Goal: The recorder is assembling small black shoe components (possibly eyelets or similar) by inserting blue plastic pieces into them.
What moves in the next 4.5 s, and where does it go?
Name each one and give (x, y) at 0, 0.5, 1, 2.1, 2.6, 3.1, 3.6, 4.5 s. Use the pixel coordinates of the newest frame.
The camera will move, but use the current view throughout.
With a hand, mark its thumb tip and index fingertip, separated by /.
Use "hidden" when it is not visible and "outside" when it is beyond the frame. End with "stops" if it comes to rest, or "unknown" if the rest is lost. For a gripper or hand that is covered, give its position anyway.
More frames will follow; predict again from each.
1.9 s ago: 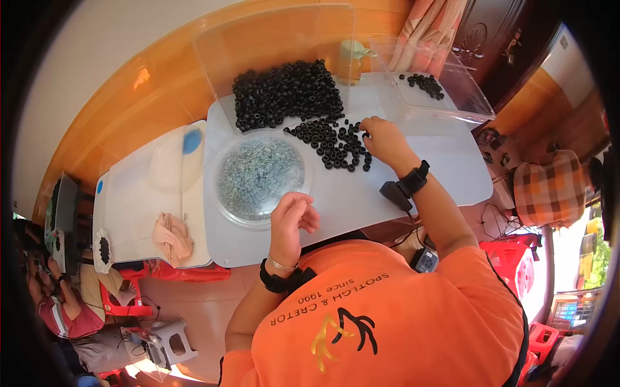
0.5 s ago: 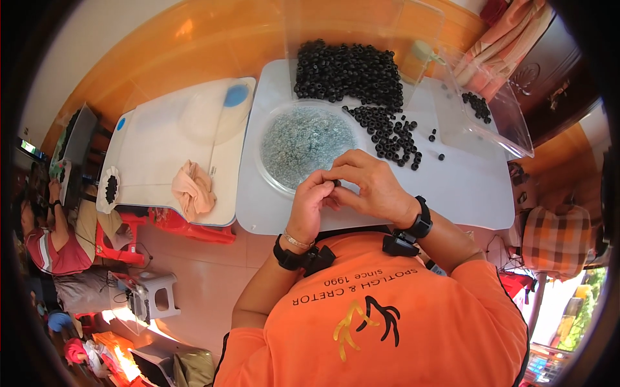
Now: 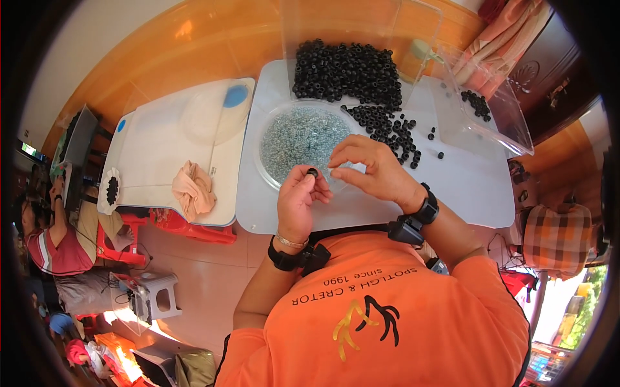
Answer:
black cylindrical plastic piece: (312, 173) (294, 175) (300, 175) (302, 174) (302, 175) (324, 171) (322, 166) (337, 189)
tiny translucent blue insert: hidden hidden hidden hidden hidden (327, 165) (336, 152) hidden
left hand: (307, 175)/(319, 172) (289, 176)/(298, 173) (293, 175)/(303, 174) (296, 175)/(305, 174) (295, 174)/(304, 174) (321, 171)/(327, 168) (317, 167)/(326, 167) (339, 188)/(341, 186)
right hand: (340, 177)/(338, 166) (340, 154)/(335, 154) (338, 163)/(335, 159) (345, 155)/(337, 152) (334, 172)/(329, 169) (337, 167)/(334, 162) (345, 155)/(342, 151) (341, 183)/(348, 188)

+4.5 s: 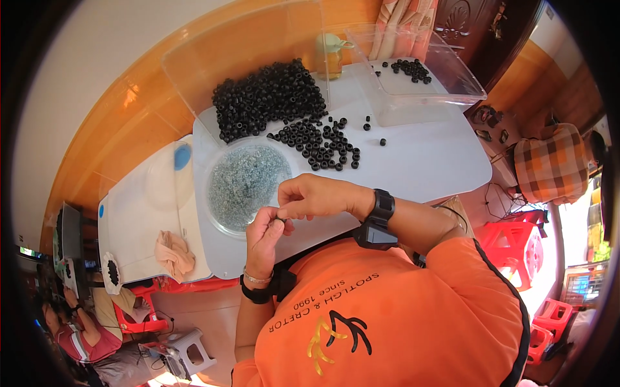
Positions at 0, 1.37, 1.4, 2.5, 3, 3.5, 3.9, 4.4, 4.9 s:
black cylindrical plastic piece: (280, 220) (279, 203) (279, 204) (282, 208) (283, 208) (287, 205) (288, 204) (288, 200) (293, 203)
small black plastic ring: (368, 118) (275, 188) (275, 190) (279, 202) (280, 202) hidden hidden hidden hidden
left hand: (280, 219)/(285, 215) (272, 206)/(285, 200) (272, 207)/(285, 201) (274, 212)/(284, 204) (276, 211)/(287, 205) (279, 207)/(292, 202) (282, 204)/(295, 201) (280, 203)/(292, 196) (283, 204)/(298, 200)
right hand: (279, 214)/(290, 215) (280, 183)/(273, 183) (281, 184)/(273, 185) (286, 199)/(279, 199) (286, 198)/(282, 199) (290, 198)/(288, 195) (290, 197)/(289, 192) (290, 208)/(287, 191) (295, 209)/(291, 196)

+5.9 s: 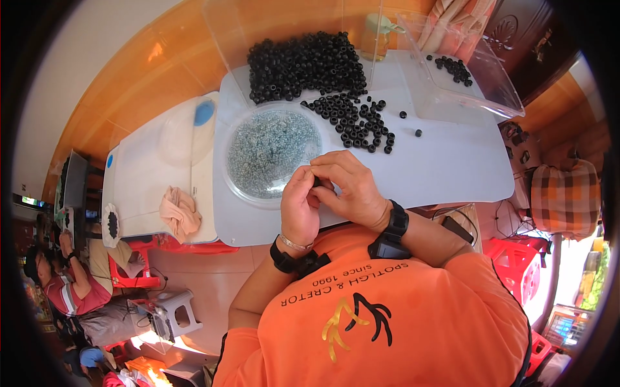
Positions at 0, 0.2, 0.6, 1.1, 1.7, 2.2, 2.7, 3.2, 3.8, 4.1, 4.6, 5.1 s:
black cylindrical plastic piece: (402, 114) (402, 114) (402, 114) (402, 114) (402, 114) (402, 114) (402, 114) (402, 114) (402, 114) (402, 114) (402, 114) (387, 116)
left hand: (307, 171)/(324, 171) (308, 172)/(326, 171) (313, 178)/(330, 178) (311, 182)/(329, 186) (311, 170)/(328, 176) (311, 176)/(329, 185) (312, 176)/(330, 182) (313, 178)/(331, 189) (310, 175)/(326, 178) (306, 169)/(325, 170) (311, 174)/(325, 177) (312, 174)/(325, 178)
right hand: (320, 185)/(315, 169) (318, 185)/(317, 168) (327, 181)/(326, 164) (327, 189)/(323, 176) (325, 185)/(320, 167) (327, 188)/(325, 168) (325, 188)/(323, 171) (328, 189)/(326, 171) (325, 187)/(320, 170) (323, 186)/(318, 167) (411, 100)/(408, 80) (398, 121)/(393, 119)

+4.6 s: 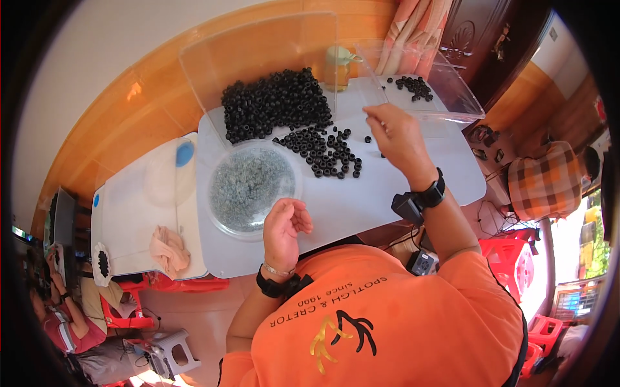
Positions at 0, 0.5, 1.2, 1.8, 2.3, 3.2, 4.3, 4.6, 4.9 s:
black cylindrical plastic piece: (367, 139) (353, 143) (331, 150) (282, 213) (234, 218) (260, 199) (254, 204) stops
left hand: (287, 206)/(301, 206) (289, 205)/(301, 207) (291, 204)/(305, 202) (273, 215)/(289, 206) (230, 220)/(240, 214) (254, 199)/(262, 194) (247, 204)/(258, 203) stops
right hand: (372, 125)/(367, 107) (364, 146)/(360, 144) (335, 156)/(333, 146) (285, 223)/(284, 207) (287, 190)/(286, 187) (267, 180)/(264, 176) (265, 192)/(261, 187) (262, 191)/(269, 197) (264, 193)/(270, 195)

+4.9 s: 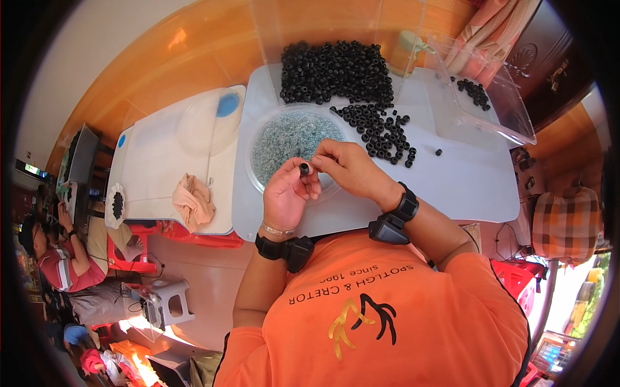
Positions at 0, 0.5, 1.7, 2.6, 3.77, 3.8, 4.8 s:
black cylindrical plastic piece: (304, 168) (298, 161) (322, 165) (335, 162) (332, 168) stops
left hand: (293, 167)/(304, 169) (288, 161)/(301, 164) (313, 163)/(323, 164) (325, 163)/(336, 162) (323, 170)/(332, 167) (324, 170)/(332, 166) (328, 170)/(337, 167)
right hand: (316, 160)/(319, 164) (320, 158)/(319, 157) (357, 157)/(355, 146) (348, 165)/(341, 155) (346, 158)/(340, 153) stops

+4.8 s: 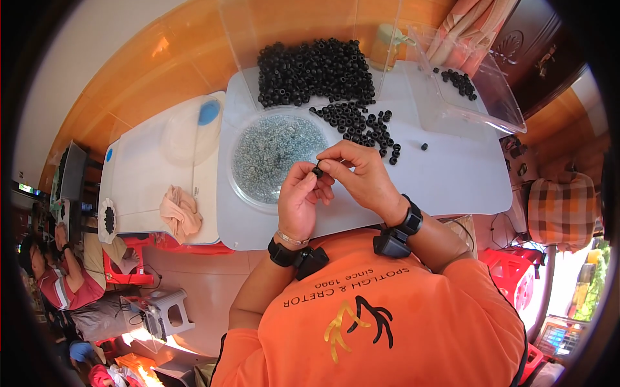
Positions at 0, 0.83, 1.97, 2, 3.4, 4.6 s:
black cylindrical plastic piece: (317, 171) (324, 169) (331, 175) (332, 174) hidden hidden
left hand: (309, 174)/(318, 170) (314, 171)/(325, 167) (320, 171)/(336, 165) (321, 171)/(337, 165) (305, 164)/(329, 170) (319, 169)/(333, 164)
right hand: (324, 164)/(321, 160) (327, 178)/(325, 157) (334, 179)/(330, 166) (335, 179)/(330, 165) (381, 132)/(384, 113) (334, 170)/(334, 156)

